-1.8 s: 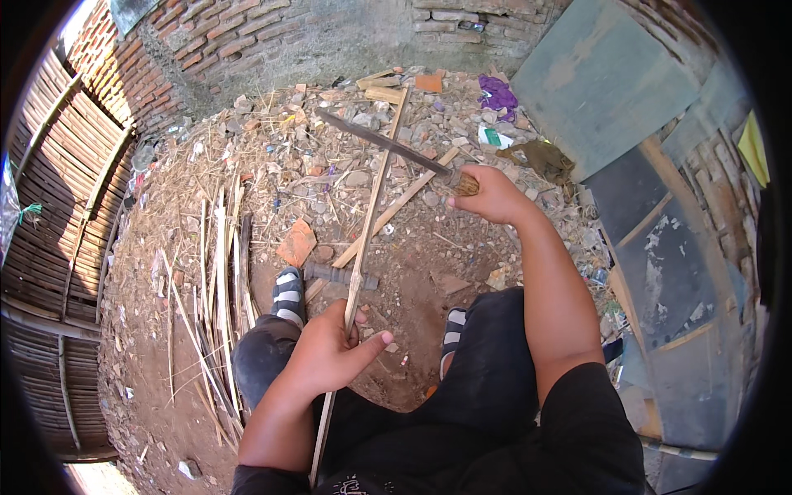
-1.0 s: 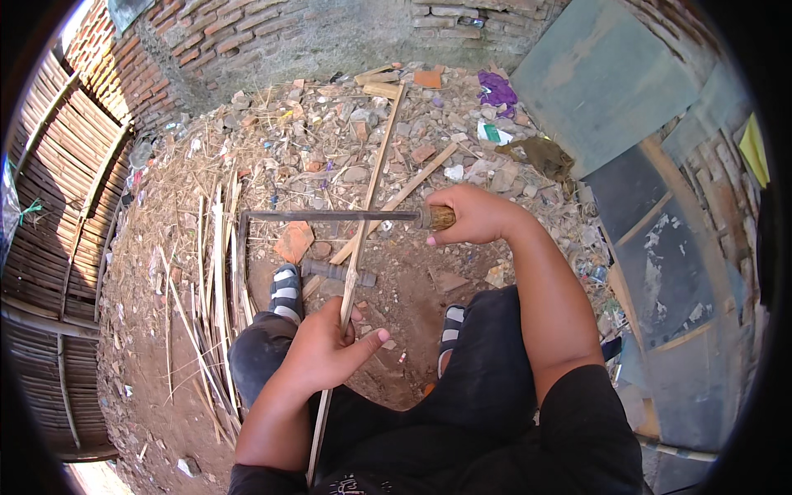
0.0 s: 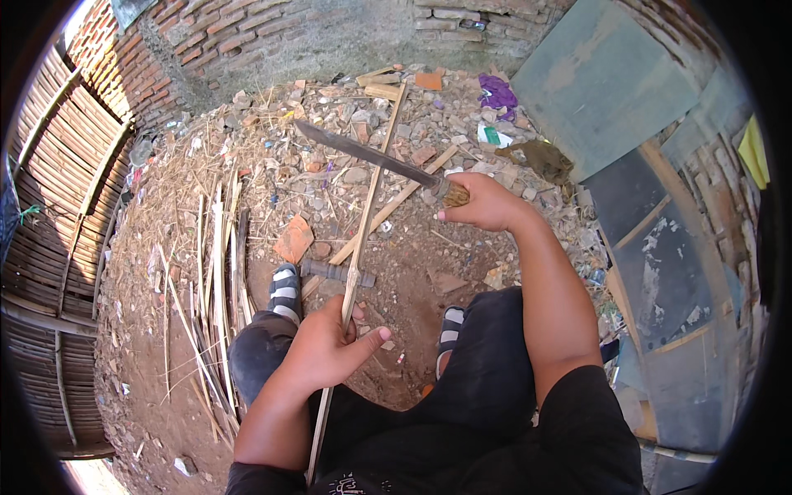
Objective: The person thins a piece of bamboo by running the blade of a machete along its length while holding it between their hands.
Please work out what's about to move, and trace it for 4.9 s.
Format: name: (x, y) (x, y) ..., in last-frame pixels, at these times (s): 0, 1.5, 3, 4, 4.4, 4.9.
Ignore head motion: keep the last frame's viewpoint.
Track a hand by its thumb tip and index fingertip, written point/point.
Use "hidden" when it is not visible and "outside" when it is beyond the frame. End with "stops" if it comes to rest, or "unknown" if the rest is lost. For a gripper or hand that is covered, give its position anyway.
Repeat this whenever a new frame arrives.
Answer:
machete with wooden handle: (386, 161) (412, 135) (407, 142) (404, 142) (376, 174) (371, 185)
right hand: (441, 215)/(443, 194) (451, 200)/(459, 186) (446, 208)/(447, 193) (443, 208)/(448, 196) (435, 222)/(440, 207) (436, 229)/(438, 213)

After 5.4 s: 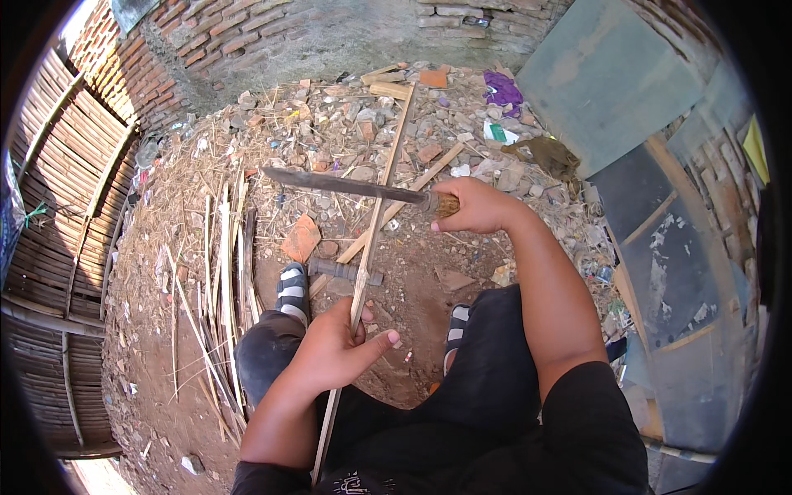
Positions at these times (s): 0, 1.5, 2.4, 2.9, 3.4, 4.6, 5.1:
machete with wooden handle: (369, 189) (359, 213) (411, 141) (421, 135) (421, 135) (390, 167) (393, 161)
right hand: (435, 226)/(437, 210) (429, 246)/(431, 226) (453, 207)/(459, 197) (454, 202)/(463, 192) (457, 202)/(465, 191) (447, 224)/(449, 209) (446, 222)/(449, 208)

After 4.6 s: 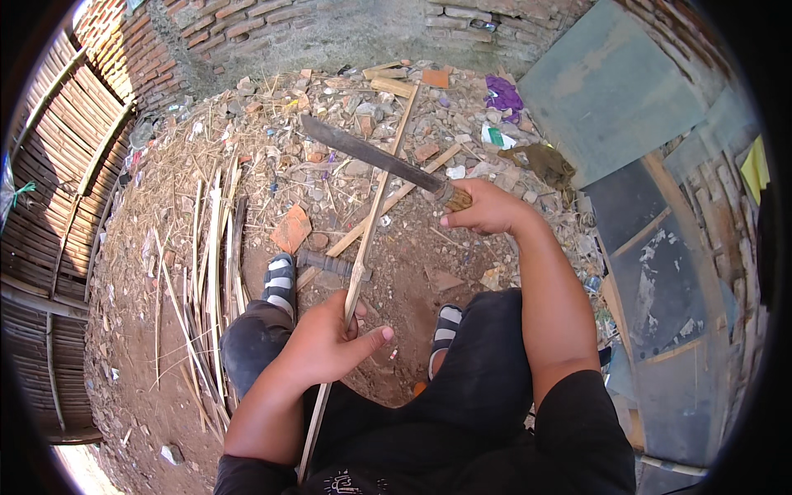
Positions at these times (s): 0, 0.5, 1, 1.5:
machete with wooden handle: (390, 162) (393, 156) (391, 153) (368, 182)

